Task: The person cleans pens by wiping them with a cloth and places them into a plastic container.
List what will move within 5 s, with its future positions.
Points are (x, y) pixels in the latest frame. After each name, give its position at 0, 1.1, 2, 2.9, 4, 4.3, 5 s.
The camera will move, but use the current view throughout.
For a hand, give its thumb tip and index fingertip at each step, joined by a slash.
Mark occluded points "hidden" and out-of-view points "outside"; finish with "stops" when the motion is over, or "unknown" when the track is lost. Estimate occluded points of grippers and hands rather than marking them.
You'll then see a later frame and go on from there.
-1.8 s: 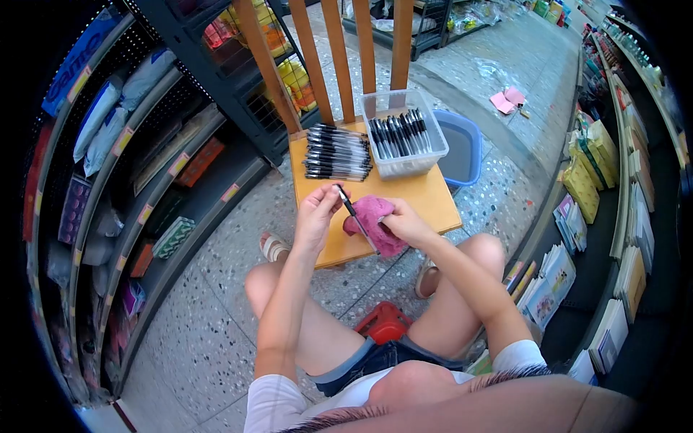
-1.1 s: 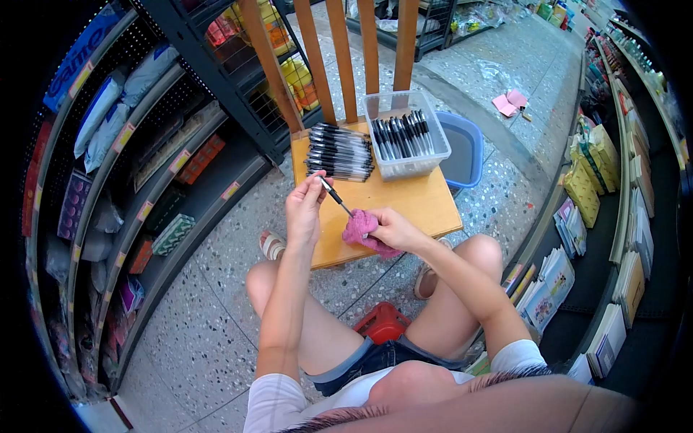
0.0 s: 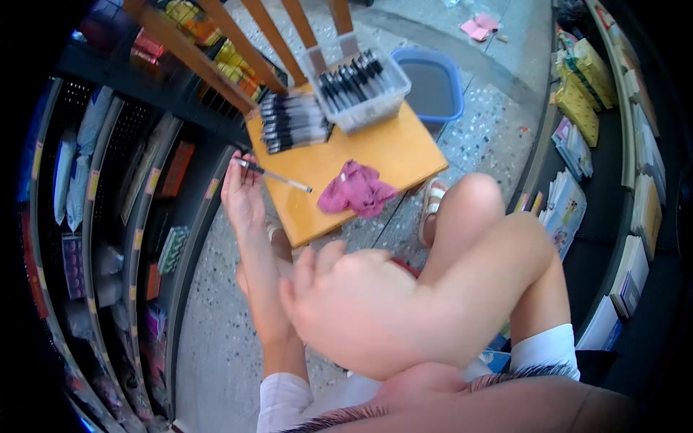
black-capped clear pen: (273, 175) (330, 77) (366, 71) hidden hidden hidden hidden
black-capped clear pen: hidden hidden hidden hidden (294, 146) (295, 150) (290, 183)
left hand: (231, 163)/(239, 153) (301, 58)/(310, 53) (359, 45)/(360, 48) (352, 40)/(354, 43) (302, 152)/(301, 144) (304, 148)/(301, 149) (301, 179)/(293, 182)
right hand: (327, 307)/(313, 274) (381, 123)/(379, 110) (406, 101)/(406, 94) (389, 116)/(388, 110) (327, 188)/(332, 165) (339, 196)/(356, 165) (357, 149)/(349, 152)

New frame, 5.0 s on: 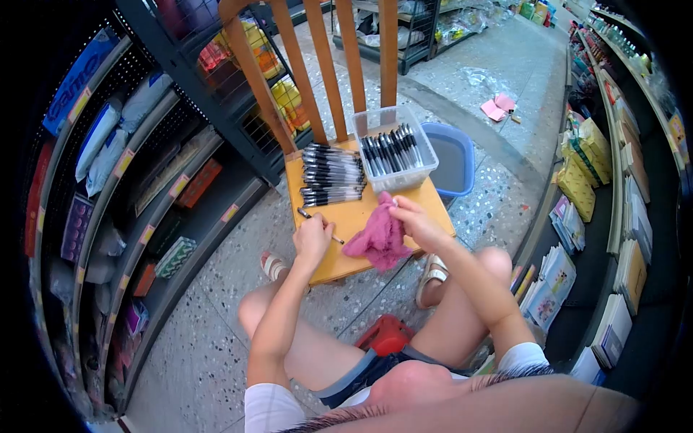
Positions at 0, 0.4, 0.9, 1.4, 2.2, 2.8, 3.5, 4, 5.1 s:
pink cloth: (380, 235) (384, 227) (370, 226) (375, 226) (376, 228) (375, 223) (381, 219) (377, 220) (368, 232)
black-capped clear pen: (321, 226) (308, 237) (346, 234) (355, 234) (359, 222) (356, 227) (368, 213) (365, 217) (363, 211)
left hand: (332, 225)/(323, 226) (312, 241)/(302, 232) (347, 243)/(344, 224) (356, 239)/(356, 219) (361, 232)/(364, 214) (360, 231)/(359, 217) (360, 235)/(356, 231) (366, 237)/(361, 237) (358, 224)/(355, 222)
right hand: (391, 209)/(384, 210) (399, 209)/(382, 205) (365, 201)/(355, 197) (365, 192)/(356, 196) (365, 195)/(360, 198) (371, 196)/(364, 189) (394, 185)/(385, 186) (377, 187)/(367, 190) (363, 203)/(355, 206)

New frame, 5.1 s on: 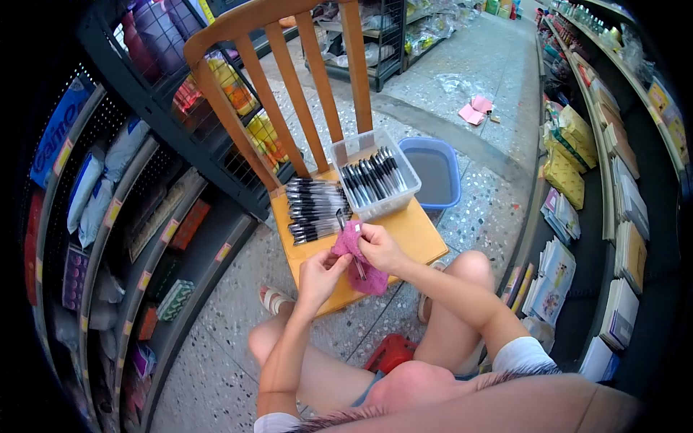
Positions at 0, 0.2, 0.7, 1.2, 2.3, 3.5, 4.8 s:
pink cloth: (361, 260) (362, 261) (359, 264) (357, 264) (355, 270) stops
black-capped clear pen: (351, 245) (354, 247) (354, 253) (344, 249) (329, 245) (308, 241) (319, 243)
left hand: (348, 258)/(345, 256) (351, 257)/(348, 251) (329, 239)/(331, 231) (326, 230)/(330, 223) (311, 229)/(318, 225) (287, 226)/(293, 221) (291, 224)/(299, 219)
right hand: (350, 237)/(343, 241) (349, 237)/(343, 244) (347, 239)/(338, 248) (343, 239)/(338, 252) (340, 251)/(337, 264) (337, 263)/(334, 273) (352, 264)/(354, 266)

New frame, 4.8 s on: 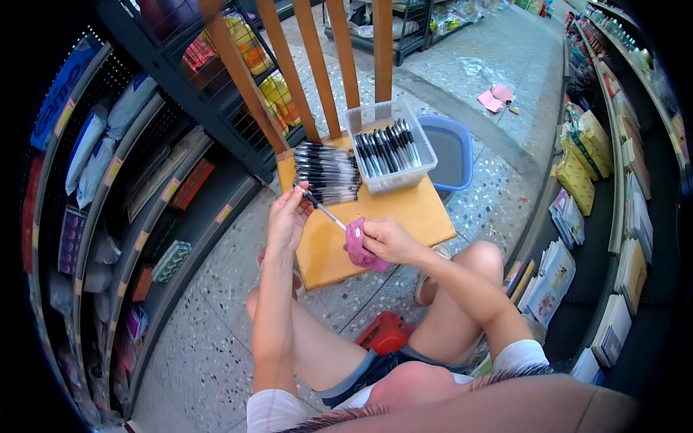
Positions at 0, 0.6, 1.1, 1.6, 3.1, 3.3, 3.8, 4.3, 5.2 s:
pink cloth: (361, 245) (364, 248) (375, 244) stops
black-capped clear pen: (325, 211) (336, 216) (342, 207) (373, 164) (394, 149) hidden hidden hidden hidden
black-capped clear pen: hidden hidden hidden hidden hidden hidden (325, 205) (325, 205) (317, 216)
left hand: (297, 189)/(306, 185) (320, 192)/(330, 188) (317, 178)/(325, 171) (345, 137)/(343, 130) (395, 120)/(393, 125) (389, 116)/(387, 118) (314, 181)/(317, 180) (289, 223)/(291, 216) (307, 217)/(312, 213)
right hand: (358, 237)/(360, 239) (365, 249)/(363, 246) (404, 228)/(403, 228) (404, 195)/(402, 187) (437, 158)/(436, 153) (436, 158)/(435, 152) (373, 209)/(369, 207) (341, 210)/(339, 206) (330, 226)/(332, 221)

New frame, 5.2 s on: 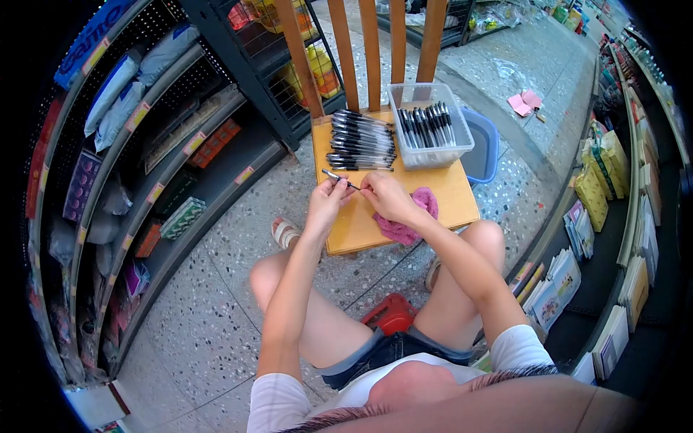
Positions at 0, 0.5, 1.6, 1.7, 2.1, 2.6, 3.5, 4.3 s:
pink cloth: (405, 219) (404, 218) (403, 198) (403, 198) (403, 192) (407, 191) (411, 191) (415, 185)
black-capped clear pen: (348, 183) (357, 197) (386, 217) (386, 215) (382, 211) (386, 199) (391, 200) (396, 201)
left hand: (343, 179)/(347, 177) (360, 179)/(363, 180) (400, 201)/(403, 200) (400, 200)/(403, 198) (398, 191)/(404, 189) (400, 197)/(401, 192) (403, 197)/(406, 192) (406, 195)/(413, 205)
right hand: (365, 191)/(367, 187) (419, 211)/(415, 191) (407, 186)/(399, 171) (408, 183)/(400, 172) (407, 172)/(399, 165) (414, 169)/(407, 163) (420, 168)/(411, 164) (419, 168)/(409, 166)

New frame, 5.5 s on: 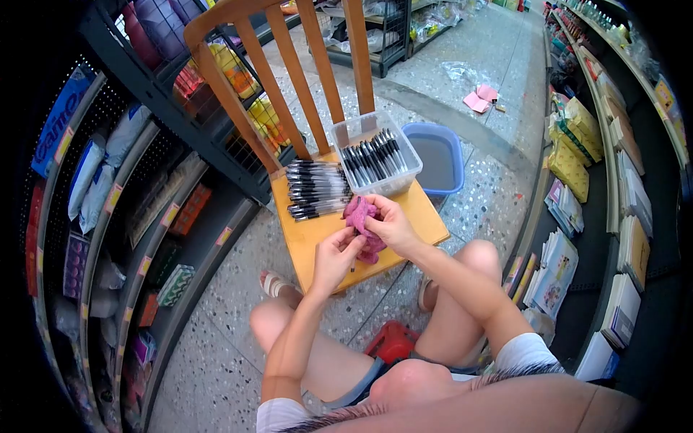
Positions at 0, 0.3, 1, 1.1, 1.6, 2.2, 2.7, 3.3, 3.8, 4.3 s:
pink cloth: (364, 227) (370, 222) (360, 223) (362, 222) (355, 230) (347, 246) (349, 246) (353, 250) stops
black-capped clear pen: (355, 239) (361, 231) (356, 224) (357, 223) (351, 218) (344, 240) (340, 239) (331, 230) (323, 228) (321, 225)
left hand: (362, 236)/(364, 230) (364, 244)/(366, 240) (357, 245)/(357, 241) (360, 245)/(358, 241) (342, 233)/(345, 237) (326, 218)/(331, 214) (320, 214)/(322, 217) (310, 212)/(319, 208) (301, 210)/(306, 209) (298, 207)/(301, 210)
right hand: (360, 216)/(354, 202) (371, 202)/(361, 202) (360, 204)/(349, 202) (360, 202)/(350, 202) (353, 214)/(342, 216) (343, 239)/(339, 252) (345, 240)/(340, 252) (348, 242)/(341, 253) (355, 247)/(349, 257) (361, 251)/(367, 254)

